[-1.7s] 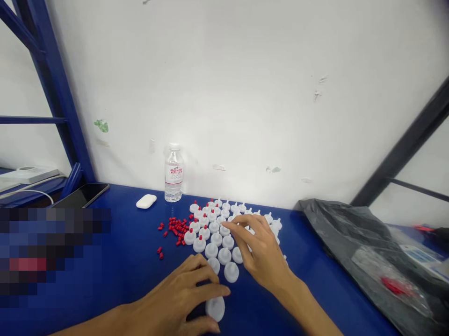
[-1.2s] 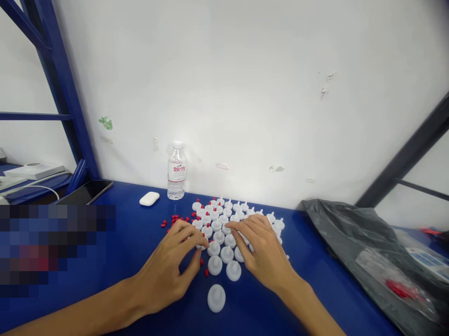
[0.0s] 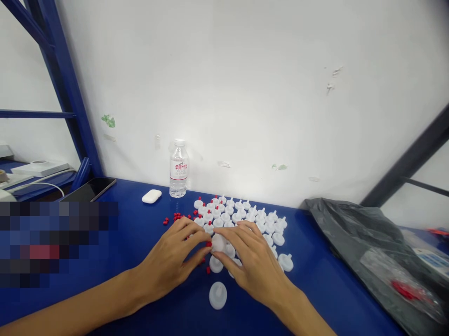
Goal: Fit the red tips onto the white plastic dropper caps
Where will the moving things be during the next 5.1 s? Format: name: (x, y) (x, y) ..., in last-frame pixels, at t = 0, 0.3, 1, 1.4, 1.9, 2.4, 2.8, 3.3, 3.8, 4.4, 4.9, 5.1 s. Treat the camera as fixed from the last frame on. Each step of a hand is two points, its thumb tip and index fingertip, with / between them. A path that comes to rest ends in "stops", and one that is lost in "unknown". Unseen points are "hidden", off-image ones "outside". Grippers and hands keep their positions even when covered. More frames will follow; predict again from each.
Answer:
white dropper cap: (218, 243) (215, 251) (281, 207) (281, 227) (286, 243) (289, 252) (281, 247) (280, 247) hidden hidden hidden hidden
white dropper cap: (196, 232) (196, 232) (196, 232) (196, 232) (196, 232) (196, 232) (196, 232) (196, 231) (222, 242) (219, 254) (283, 207) (284, 214)
small red tip: (195, 225) (195, 225) (195, 225) (195, 225) (195, 225) (195, 225) (196, 225) (197, 225) (214, 249) hidden hidden hidden
left hand: (206, 247)/(212, 246) (205, 249)/(203, 264) (199, 243)/(202, 251) (193, 246)/(197, 250) (194, 247)/(196, 252) (195, 246)/(196, 251) (196, 235)/(201, 229) (195, 228)/(198, 228) (205, 253)/(216, 249) (207, 253)/(204, 267) (199, 235)/(207, 235) (198, 239)/(204, 241)
right hand: (217, 252)/(212, 235) (212, 259)/(209, 242) (277, 207)/(277, 205) (283, 229)/(286, 232) (287, 235)/(289, 241) (287, 244)/(294, 252) (280, 239)/(283, 243) (274, 233)/(290, 250) (220, 271)/(219, 229) (220, 262)/(216, 240) (277, 207)/(277, 203) (284, 208)/(287, 210)

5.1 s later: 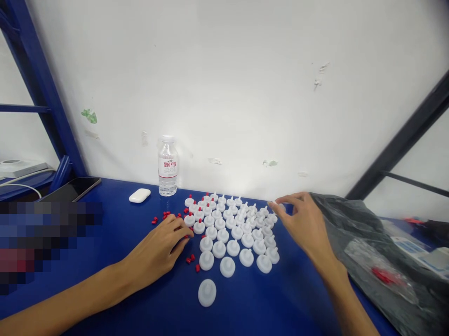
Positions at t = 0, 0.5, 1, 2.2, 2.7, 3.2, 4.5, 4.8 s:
white dropper cap: (273, 209) (277, 231) (277, 233) hidden hidden hidden hidden hidden
white dropper cap: (199, 227) (199, 227) (199, 227) (203, 238) (206, 249) (208, 248) (278, 230) (278, 230)
left hand: (187, 238)/(194, 239) (188, 238)/(195, 239) (188, 246)/(203, 222) (192, 240)/(201, 237) (196, 249)/(203, 244) (200, 242)/(187, 263) (195, 241)/(207, 237) (196, 243)/(208, 238)
right hand: (273, 203)/(276, 205) (281, 225)/(282, 229) (281, 228)/(279, 227) (237, 224)/(238, 206) (203, 260)/(201, 235) (211, 248)/(202, 237) (285, 222)/(283, 224) (283, 218)/(281, 221)

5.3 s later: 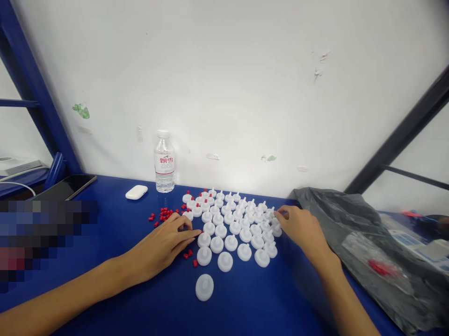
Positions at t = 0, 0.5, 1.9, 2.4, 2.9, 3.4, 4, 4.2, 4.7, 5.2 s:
white dropper cap: (187, 216) (187, 216) (189, 222) (194, 233) (252, 207) (287, 191) (272, 204) hidden hidden hidden
left hand: (191, 238)/(204, 235) (190, 238)/(201, 237) (186, 226)/(192, 215) (187, 229)/(186, 235) (186, 216)/(176, 238) (185, 226)/(193, 224) (186, 227)/(192, 225) (186, 228)/(191, 229) (183, 223)/(190, 225) (178, 221)/(187, 224)
right hand: (279, 213)/(278, 217) (279, 213)/(278, 216) (229, 206)/(224, 192) (187, 240)/(181, 214) (212, 220)/(194, 211) (278, 187)/(280, 187) (273, 193)/(271, 204) (276, 191)/(274, 201) (233, 199)/(225, 196) (207, 201)/(201, 200)

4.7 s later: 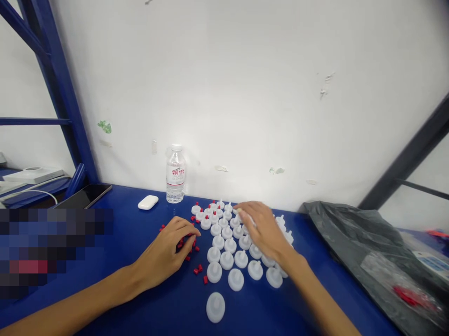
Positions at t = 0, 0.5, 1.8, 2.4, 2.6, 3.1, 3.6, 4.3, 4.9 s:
white dropper cap: hidden (216, 210) (281, 202) (296, 223) (290, 226) hidden hidden hidden hidden
white dropper cap: hidden hidden hidden hidden hidden hidden (218, 212) (199, 234) (235, 196)
left hand: (195, 235)/(201, 237) (190, 233)/(199, 236) (186, 224)/(179, 239) (190, 234)/(196, 238) (192, 234)/(196, 241) (190, 233)/(195, 236) (190, 231)/(195, 239) (191, 236)/(191, 245) (183, 221)/(169, 244)
right hand: (243, 212)/(235, 209) (218, 214)/(212, 212) (270, 195)/(269, 191) (299, 220)/(300, 220) (292, 214)/(295, 220) (261, 200)/(258, 205) (222, 213)/(215, 210) (204, 239)/(191, 233) (233, 201)/(228, 189)

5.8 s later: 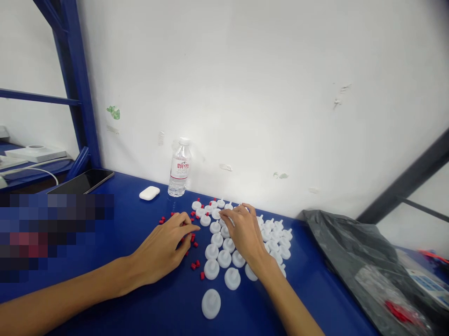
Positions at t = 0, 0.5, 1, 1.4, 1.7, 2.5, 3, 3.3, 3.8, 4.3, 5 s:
white dropper cap: hidden hidden (215, 217) (209, 214) (208, 217) (204, 223) (202, 228) (195, 219) (231, 193) (228, 206) hidden
left hand: (191, 234)/(202, 231) (192, 230)/(198, 229) (192, 231)/(198, 231) (192, 230)/(199, 230) (192, 230)/(199, 229) (195, 229)/(193, 237) (195, 225)/(196, 237) (194, 215)/(180, 236) (188, 215)/(190, 223) (193, 225)/(198, 222) (195, 227)/(199, 228)
right hand: (225, 214)/(219, 215) (225, 213)/(217, 211) (221, 216)/(214, 221) (214, 222)/(204, 218) (212, 227)/(203, 216) (205, 233)/(194, 233) (204, 233)/(191, 221) (217, 223)/(199, 212) (228, 193)/(226, 191) (229, 203)/(227, 202) (229, 207)/(225, 206)

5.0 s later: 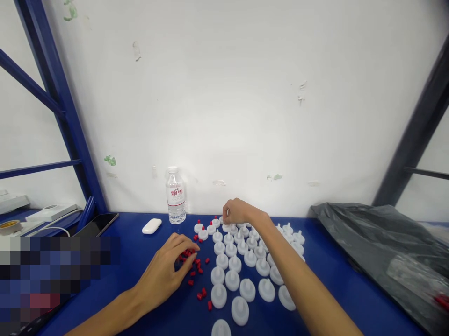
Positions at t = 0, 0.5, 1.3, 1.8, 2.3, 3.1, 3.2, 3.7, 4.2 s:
white dropper cap: (216, 223) (216, 223) (219, 202) (204, 217) (185, 237) (254, 206) (257, 212) (254, 215) hidden
left hand: (195, 253)/(200, 253) (194, 255)/(201, 256) (185, 241)/(192, 241) (186, 239)/(185, 252) (183, 232)/(176, 253) (193, 251)/(201, 250) (195, 254)/(200, 249) (196, 258)/(203, 253) (197, 258)/(202, 256)
right hand: (230, 223)/(227, 223) (225, 226)/(223, 224) (215, 205)/(213, 203) (181, 261)/(186, 243) (177, 257)/(184, 241) (252, 208)/(254, 206) (256, 212)/(256, 209) (252, 212)/(253, 214) (240, 207)/(238, 208)

